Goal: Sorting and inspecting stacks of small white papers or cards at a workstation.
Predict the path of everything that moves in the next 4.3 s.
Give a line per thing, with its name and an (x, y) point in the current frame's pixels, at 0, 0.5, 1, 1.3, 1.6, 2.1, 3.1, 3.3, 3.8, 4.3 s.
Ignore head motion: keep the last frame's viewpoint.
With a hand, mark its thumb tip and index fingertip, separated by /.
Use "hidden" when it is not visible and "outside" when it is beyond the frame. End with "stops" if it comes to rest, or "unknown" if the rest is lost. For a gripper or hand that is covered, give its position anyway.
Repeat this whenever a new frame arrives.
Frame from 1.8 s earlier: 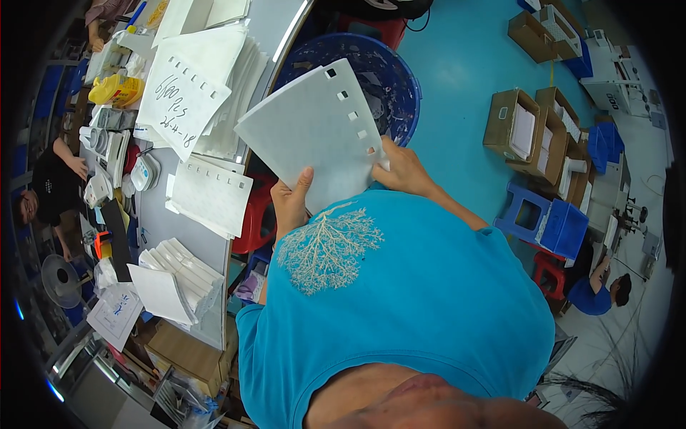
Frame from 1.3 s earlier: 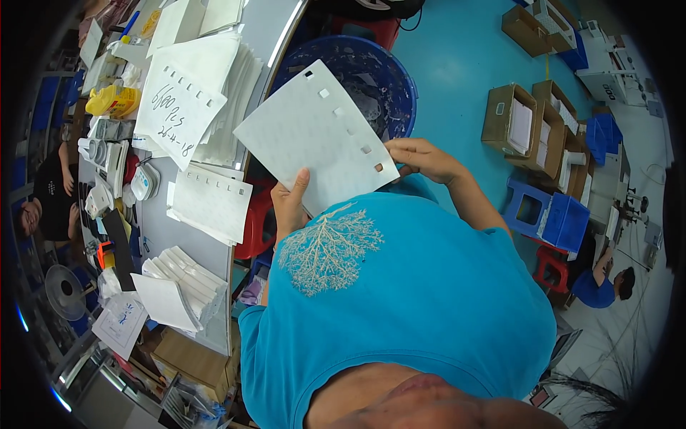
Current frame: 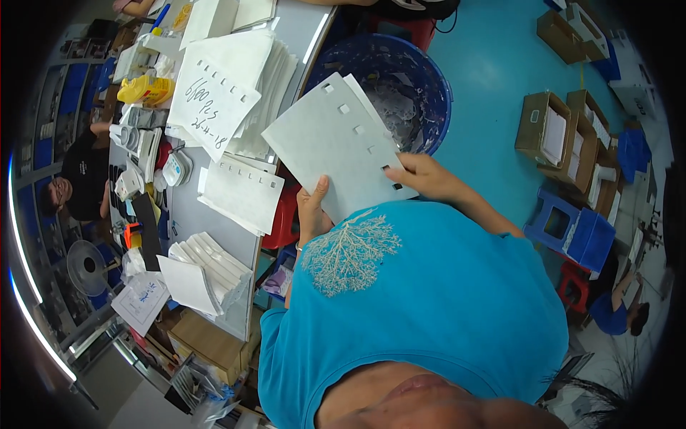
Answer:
white sheets with square holes (first batch): (334, 148) (270, 139) (227, 208) stops
white sheets with square holes (second batch): (359, 91) (374, 198) (320, 163) (355, 155) (363, 151) (366, 146) (364, 144) (363, 142) (363, 142) (354, 145)
left hand: (324, 175)/(329, 168) (333, 181)/(328, 168) (320, 186)/(309, 168) (344, 180)/(313, 148) (335, 164)/(322, 139) (340, 158)/(341, 149) (341, 157)/(342, 149) (341, 158)/(340, 151) (341, 155)/(340, 147) (333, 159)/(333, 150)
right hand: (387, 170)/(379, 166) (326, 144)/(312, 130) (348, 140)/(358, 94) (396, 83)/(386, 76) (396, 59)/(357, 74) (391, 75)/(376, 78) (404, 77)/(389, 74) (394, 98)/(385, 99) (391, 106)/(384, 98) (396, 105)/(381, 111)

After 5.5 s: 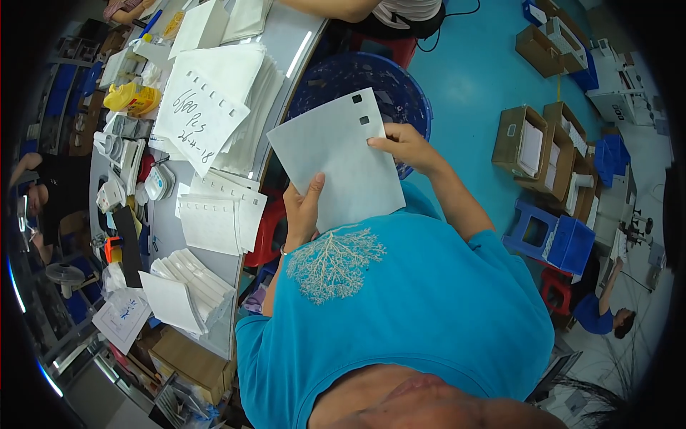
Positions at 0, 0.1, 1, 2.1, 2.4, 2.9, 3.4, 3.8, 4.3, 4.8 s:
white sheets with square holes (second batch): (338, 159) (339, 158) (335, 157) (333, 159) (334, 160) (332, 154) (325, 148) stops
left hand: (320, 173)/(316, 163) (319, 172)/(317, 163) (319, 172)/(314, 163) (318, 176)/(310, 167) (319, 177)/(312, 167) (315, 171)/(307, 160) (312, 167)/(304, 158) (307, 167)/(296, 158) (308, 168)/(296, 159) (315, 167)/(303, 159)
right hand: (372, 140)/(364, 139) (389, 135)/(374, 143) (374, 158)/(366, 154) (379, 169)/(372, 161) (381, 177)/(377, 175) (392, 160)/(379, 170) (385, 148)/(384, 149) (403, 126)/(402, 120) (398, 129)/(392, 123) (384, 176)/(380, 170)

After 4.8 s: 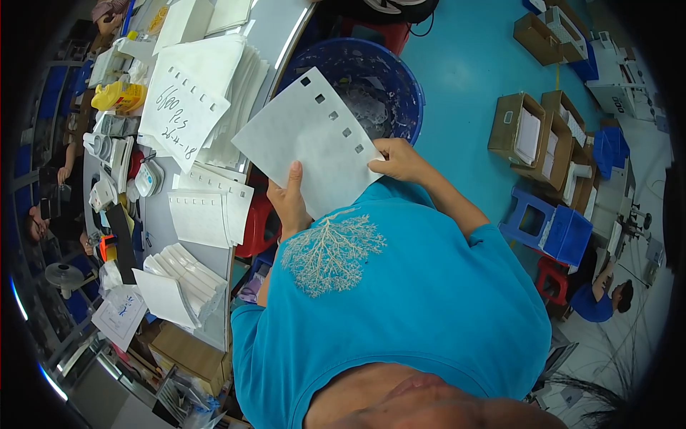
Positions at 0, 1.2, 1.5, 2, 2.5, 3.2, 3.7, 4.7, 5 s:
white sheets with square holes (second batch): (309, 143) (188, 223) (201, 201) stops
left hand: (296, 160)/(286, 151) (179, 249)/(171, 250) (232, 211)/(217, 204) (357, 128)/(338, 104) (282, 157)/(289, 150) (193, 314)/(192, 320) (192, 318)/(191, 316) (183, 312)/(178, 310) (184, 311)/(180, 309)
right hand: (370, 166)/(367, 159) (348, 86)/(341, 85) (355, 73)/(339, 75) (386, 76)/(364, 76) (340, 117)/(338, 125) (173, 268)/(160, 262) (173, 267)/(162, 262) (173, 263)/(167, 256) (169, 263)/(171, 255)

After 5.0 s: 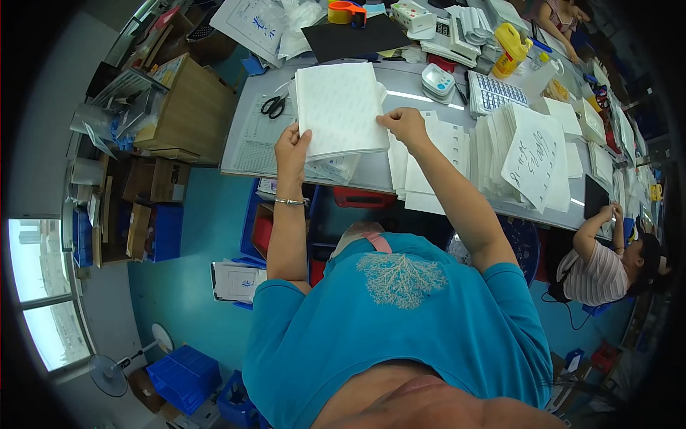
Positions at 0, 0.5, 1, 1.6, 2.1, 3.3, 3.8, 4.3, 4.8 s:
white sheets with square holes (third batch): (341, 109) (342, 109) (458, 209) (508, 297) (513, 320) (515, 299) (517, 301) (520, 306) (522, 311)
left hand: (310, 131)/(304, 122) (298, 137)/(283, 123) (437, 203)/(437, 186) (499, 274)/(495, 262) (508, 301)/(500, 295) (511, 245)/(510, 263) (538, 237)/(539, 243) (534, 259)/(529, 261) (537, 280)/(542, 271)
right hand: (380, 119)/(385, 120) (379, 113)/(377, 105) (510, 217)/(497, 190) (558, 299)/(549, 268) (535, 321)/(534, 312) (537, 308)/(544, 301) (535, 305)/(541, 298) (541, 312)/(544, 303) (543, 313)/(546, 302)

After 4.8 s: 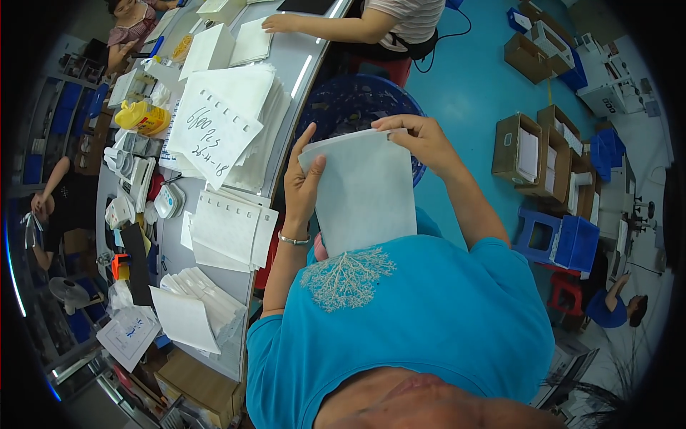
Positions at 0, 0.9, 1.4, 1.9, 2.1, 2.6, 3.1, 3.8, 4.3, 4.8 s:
white sheets with square holes (third batch): (362, 191) (351, 176) (352, 174) (356, 181) (357, 181) (353, 182) (353, 175) (354, 174) (349, 171) (349, 170)
left hand: (327, 157)/(325, 137) (306, 146)/(299, 127) (309, 153)/(317, 153) (328, 167)/(327, 170) (326, 166)/(327, 166) (319, 171)/(322, 170) (326, 168)/(327, 170) (327, 181)/(330, 183) (324, 179)/(324, 179) (326, 180)/(325, 177)
right hand: (392, 131)/(378, 124) (401, 118)/(397, 111) (379, 135)/(371, 127) (383, 144)/(378, 133) (384, 143)/(376, 132) (391, 142)/(385, 136) (386, 161)/(381, 158) (398, 159)/(388, 163) (397, 146)/(390, 137) (386, 173)/(380, 163)

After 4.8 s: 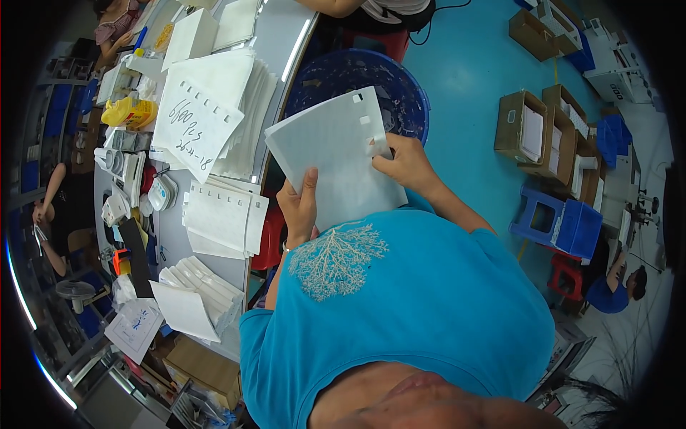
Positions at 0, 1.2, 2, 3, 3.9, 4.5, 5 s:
white sheets with square holes (third batch): (337, 157) (333, 153) (328, 152) (330, 153) (332, 155) (321, 170) (320, 178)
plain white sheets: hidden hidden hidden hidden hidden (335, 104) (262, 153)
left hand: (312, 170)/(312, 164) (304, 165)/(307, 162) (302, 166)/(305, 163) (305, 168)/(305, 163) (304, 172)/(309, 169) (291, 196)/(295, 186) (292, 199)/(295, 188)
right hand: (377, 159)/(371, 148) (392, 132)/(391, 117) (385, 168)/(372, 160) (407, 140)/(404, 131) (404, 185)/(390, 174) (405, 119)/(402, 112) (350, 87)/(329, 87)

